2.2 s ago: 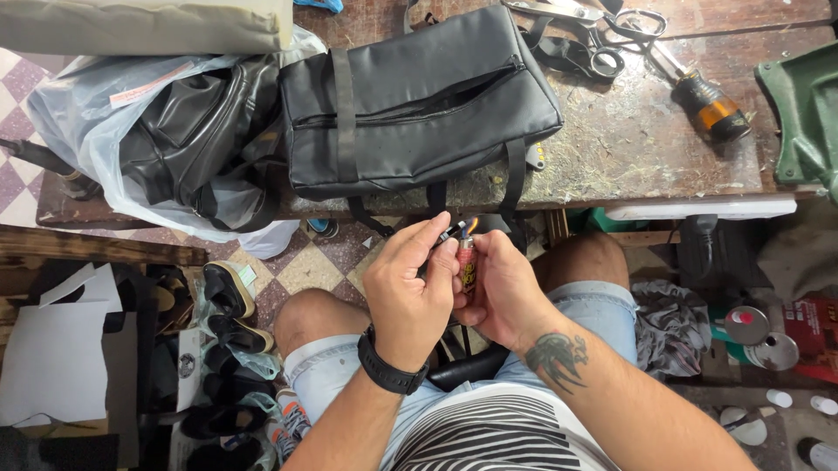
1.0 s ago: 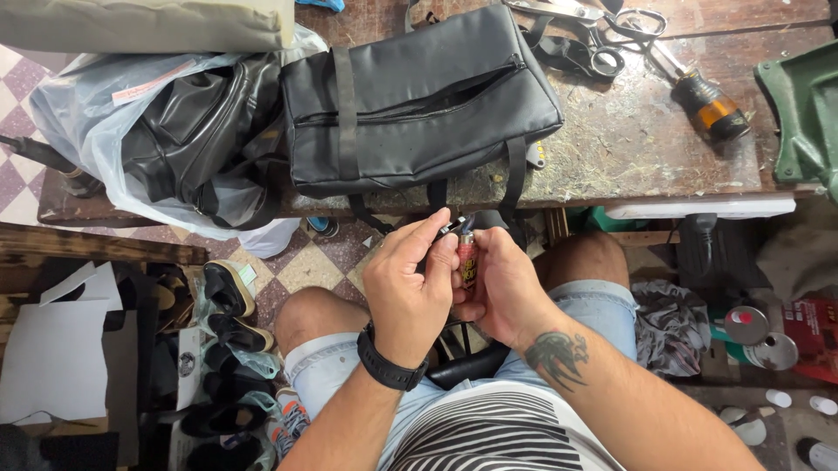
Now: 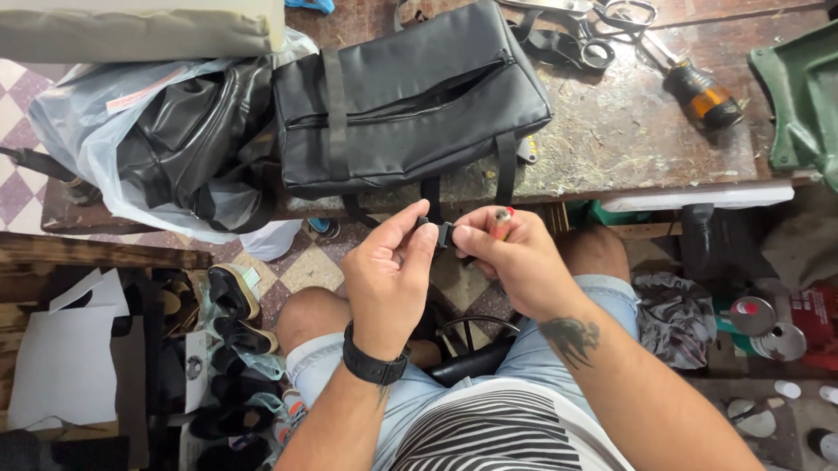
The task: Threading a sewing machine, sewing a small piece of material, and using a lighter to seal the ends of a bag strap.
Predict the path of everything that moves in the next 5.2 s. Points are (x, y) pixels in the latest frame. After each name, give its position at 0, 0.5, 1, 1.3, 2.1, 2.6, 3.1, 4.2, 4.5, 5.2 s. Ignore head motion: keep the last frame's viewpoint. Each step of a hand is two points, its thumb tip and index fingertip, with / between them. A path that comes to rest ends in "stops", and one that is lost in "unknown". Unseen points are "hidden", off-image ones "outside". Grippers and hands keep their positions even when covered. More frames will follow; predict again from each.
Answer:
red lighter: (500, 226) (499, 232) (518, 223) (510, 229) (487, 244) (491, 252) (488, 252) (507, 255) (511, 233) (515, 216)
black bag strap with buckle: (444, 234) (442, 236) (436, 234) (452, 233) (460, 227) (456, 228) (455, 231) (470, 247) (462, 228) (437, 198)
left hand: (426, 226)/(422, 199) (426, 229)/(421, 201) (427, 233)/(423, 211) (438, 235)/(436, 211) (454, 243)/(466, 240) (445, 243)/(467, 240) (450, 249)/(470, 242) (459, 248)/(467, 233) (454, 240)/(460, 225) (391, 165)/(398, 168)
right hand: (461, 232)/(455, 227) (457, 236)/(456, 237) (520, 206)/(493, 211) (481, 230)/(473, 255) (491, 226)/(487, 261) (497, 224)/(474, 260) (489, 217)/(474, 259) (487, 250)/(471, 229) (479, 230)/(474, 224) (473, 219)/(482, 227)

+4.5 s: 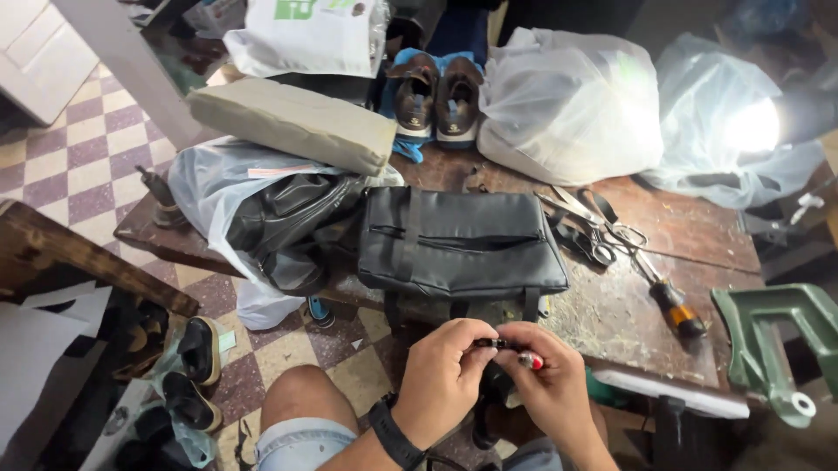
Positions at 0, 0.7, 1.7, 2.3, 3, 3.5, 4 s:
red lighter: (529, 360) (534, 350) (512, 324) (516, 319) (553, 328) (527, 339) (536, 319)
black bag strap with buckle: (494, 343) (484, 310) (476, 278) (473, 302) (492, 284) (502, 294) (517, 286)
left hand: (488, 349)/(496, 339) (467, 278)/(470, 281) (401, 245)/(406, 249) (433, 269)/(439, 269) (505, 298)/(503, 270) (493, 300)/(492, 284) (493, 298)/(495, 269)
right hand: (503, 350)/(500, 344) (500, 340)/(505, 349) (491, 320)/(495, 328) (493, 318)/(491, 319) (510, 310)/(504, 308) (508, 309)/(507, 307) (511, 301)/(507, 293)

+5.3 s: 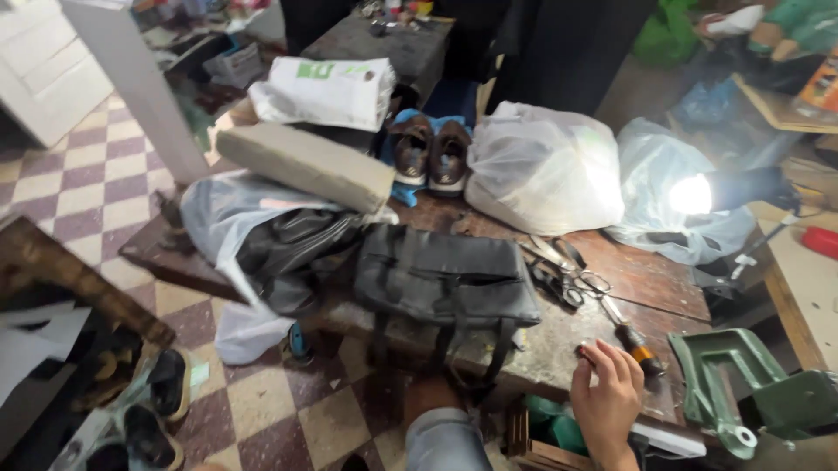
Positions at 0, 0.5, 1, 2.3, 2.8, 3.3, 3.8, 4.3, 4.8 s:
red lighter: (581, 352) (544, 367) hidden hidden hidden hidden hidden hidden hidden
right hand: (584, 358)/(583, 347) (427, 396)/(416, 393) (309, 448)/(297, 454) outside/(183, 470) (215, 429)/(189, 437) (233, 382)/(210, 396) outside outside outside

